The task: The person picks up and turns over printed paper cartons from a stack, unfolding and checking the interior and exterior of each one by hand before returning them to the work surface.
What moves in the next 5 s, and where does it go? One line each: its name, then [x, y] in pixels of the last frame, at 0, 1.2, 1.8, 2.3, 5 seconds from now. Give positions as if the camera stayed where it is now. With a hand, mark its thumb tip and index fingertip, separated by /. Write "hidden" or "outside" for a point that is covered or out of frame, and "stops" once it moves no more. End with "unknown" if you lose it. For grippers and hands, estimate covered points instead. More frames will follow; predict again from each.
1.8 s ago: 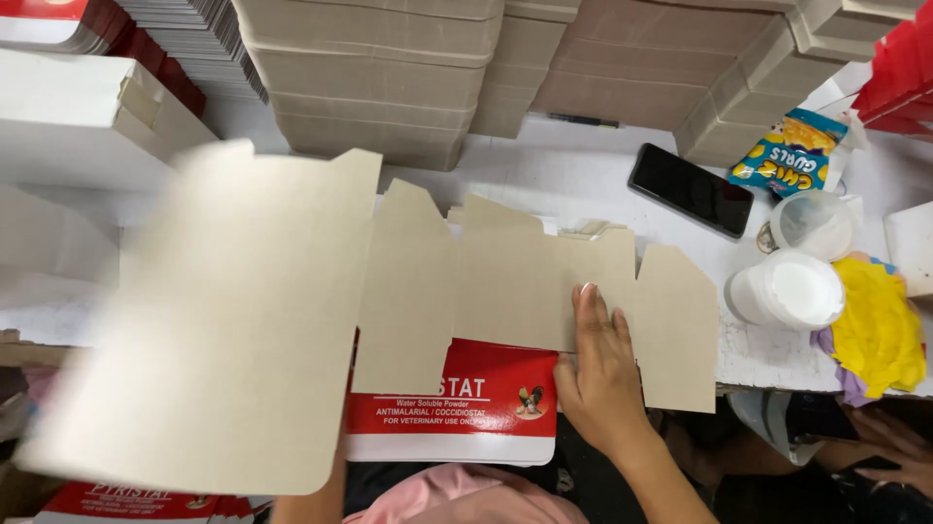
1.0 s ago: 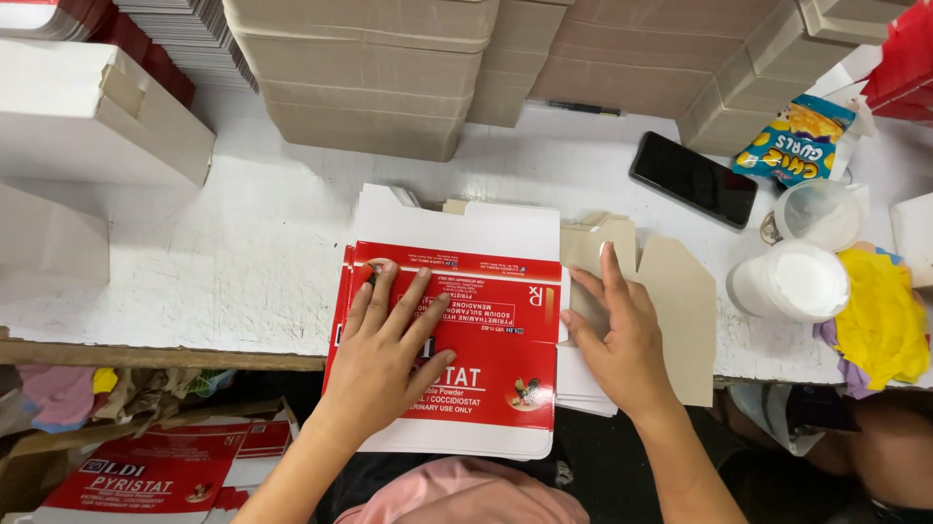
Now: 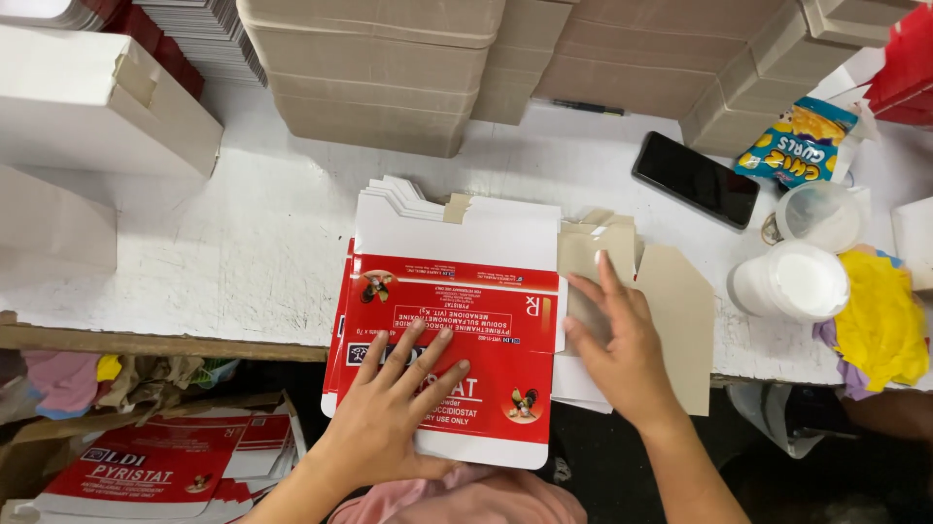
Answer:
red and white Pyristat carton: [484, 332] [488, 334] [480, 330] [484, 324] [469, 313]
left hand: [455, 462]/[463, 362] [465, 463]/[464, 362] [456, 461]/[464, 359] [456, 457]/[466, 358] [561, 335]/[564, 278]
right hand: [570, 323]/[605, 250] [667, 372]/[644, 334] [581, 337]/[616, 276] [571, 333]/[619, 274] outside

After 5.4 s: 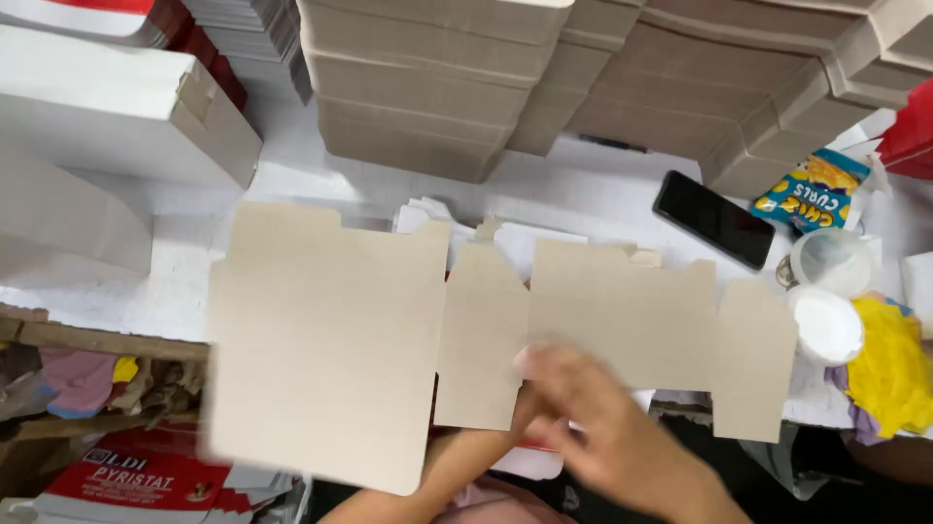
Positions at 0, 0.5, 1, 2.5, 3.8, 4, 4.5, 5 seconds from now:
red and white Pyristat carton: [532, 460] [424, 429] [489, 421] hidden hidden hidden hidden hidden
red and white Pyristat carton: [474, 332] [460, 331] [431, 316] [514, 351] [515, 360] [518, 367] stops
left hand: [587, 379]/[580, 335] [569, 379]/[562, 359] [408, 326]/[403, 296] [475, 387]/[456, 343] [487, 491]/[483, 385] [490, 494]/[485, 388] stops
right hand: [538, 429]/[525, 360] [554, 376]/[580, 297] [566, 360]/[586, 293] [734, 330]/[790, 278] [800, 370]/[788, 341] [631, 363]/[619, 334] [618, 343]/[605, 318] [638, 428]/[612, 397]

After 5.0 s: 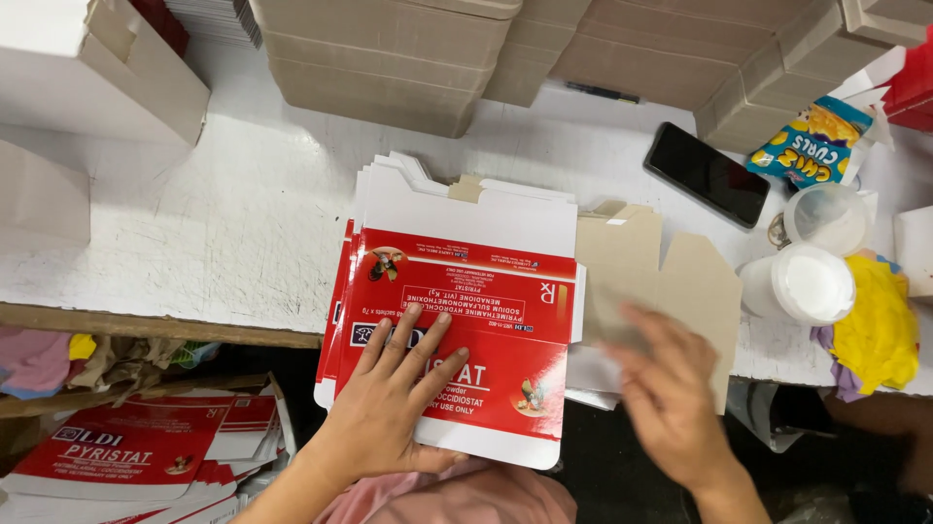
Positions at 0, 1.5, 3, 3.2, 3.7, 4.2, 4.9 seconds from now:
red and white Pyristat carton: [496, 327] [488, 312] [482, 309] [599, 330] [514, 408] [503, 393] hidden
red and white Pyristat carton: hidden hidden outside [417, 254] [444, 317] [462, 290] [499, 320]
left hand: [470, 456]/[461, 348] [523, 396]/[505, 319] [571, 331]/[579, 275] [561, 330]/[566, 279] [568, 335]/[569, 310] [487, 293]/[487, 258] [444, 334]/[423, 263]
right hand: [620, 385]/[594, 355] [577, 325]/[620, 269] outside [513, 354]/[508, 315] [604, 328]/[614, 255] [571, 339]/[610, 274] [692, 336]/[782, 293]

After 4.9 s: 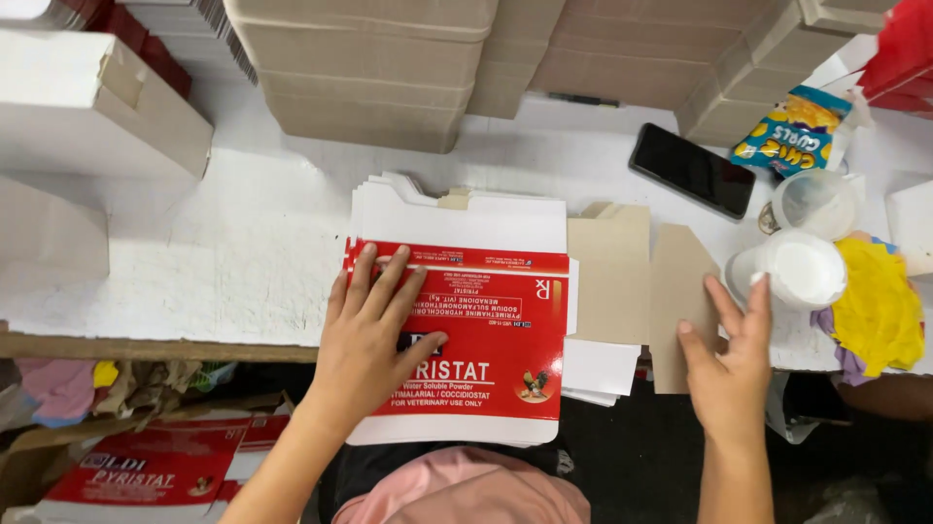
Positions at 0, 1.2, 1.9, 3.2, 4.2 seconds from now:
left hand: [441, 338]/[416, 271] [465, 456]/[473, 356] [467, 461]/[469, 357] [462, 448]/[468, 357] [564, 311]/[564, 277]
right hand: [684, 323]/[767, 275] [577, 311]/[608, 251] [597, 309]/[575, 280] [637, 350]/[652, 284] [576, 323]/[615, 270]

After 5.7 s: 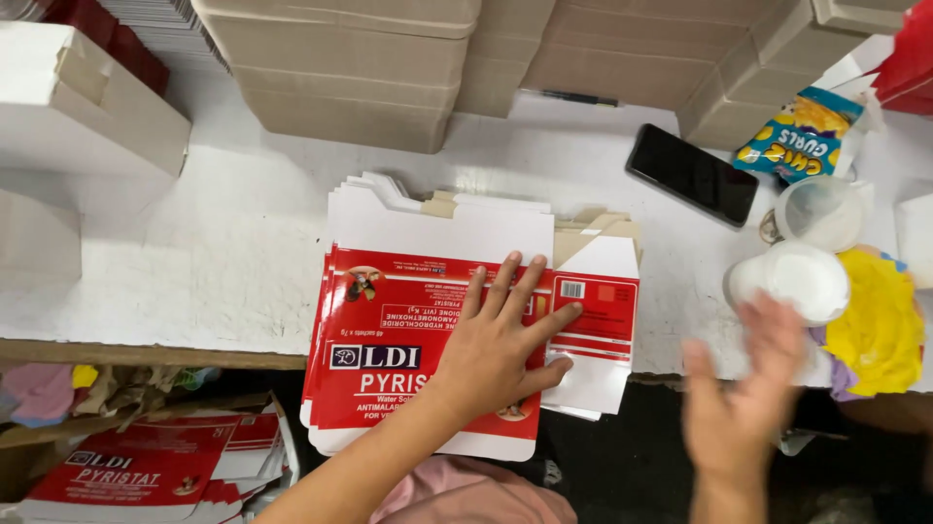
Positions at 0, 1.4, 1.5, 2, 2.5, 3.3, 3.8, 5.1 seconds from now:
stack of folded Pyristat cartons: [464, 332] [411, 358] [375, 369] [358, 350] [462, 208] [444, 147] [461, 200] [442, 322]
left hand: [568, 365]/[573, 306] [311, 397]/[263, 366] [269, 403]/[256, 385] [228, 429]/[204, 394] [321, 285]/[292, 209] [291, 255]/[229, 131] [318, 277]/[291, 215] [333, 307]/[290, 278]
right hand: [691, 340]/[783, 304] [521, 270]/[565, 204] [465, 268]/[509, 193] [533, 254]/[554, 201] [630, 253]/[616, 215] [613, 239]/[616, 196] [585, 261]/[599, 209] [565, 277]/[594, 234]

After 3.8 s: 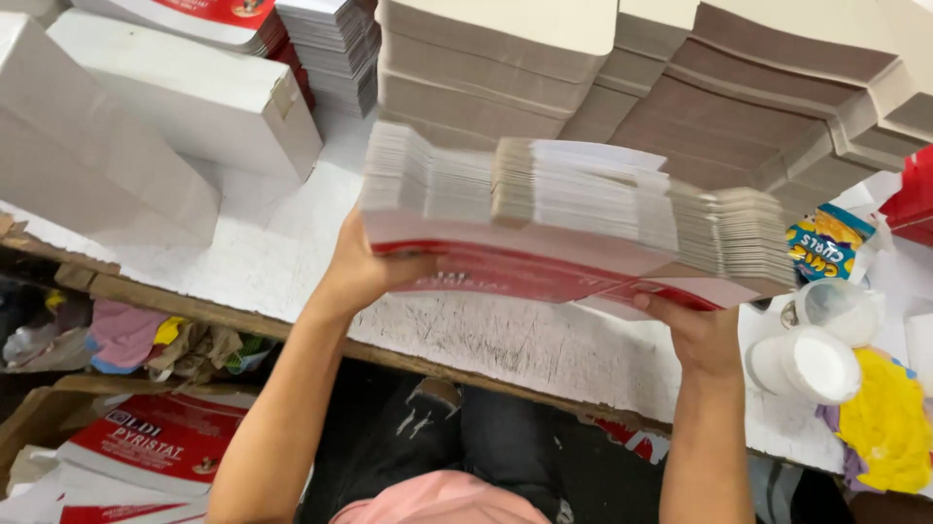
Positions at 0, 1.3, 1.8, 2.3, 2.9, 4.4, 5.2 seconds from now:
stack of folded Pyristat cartons: [561, 233] [509, 335] [506, 330] [505, 339] [496, 341] stops
left hand: [435, 270]/[426, 219] [429, 299]/[394, 271] [556, 260]/[554, 229] [558, 270]/[553, 240] [570, 358]/[563, 271] [460, 341]/[440, 255] [461, 332]/[440, 257]
right hand: [639, 306]/[658, 266] [613, 322]/[640, 293] [613, 321]/[642, 296] [621, 318]/[645, 298] [616, 316]/[641, 295] [618, 318]/[641, 297] [608, 323]/[642, 299]

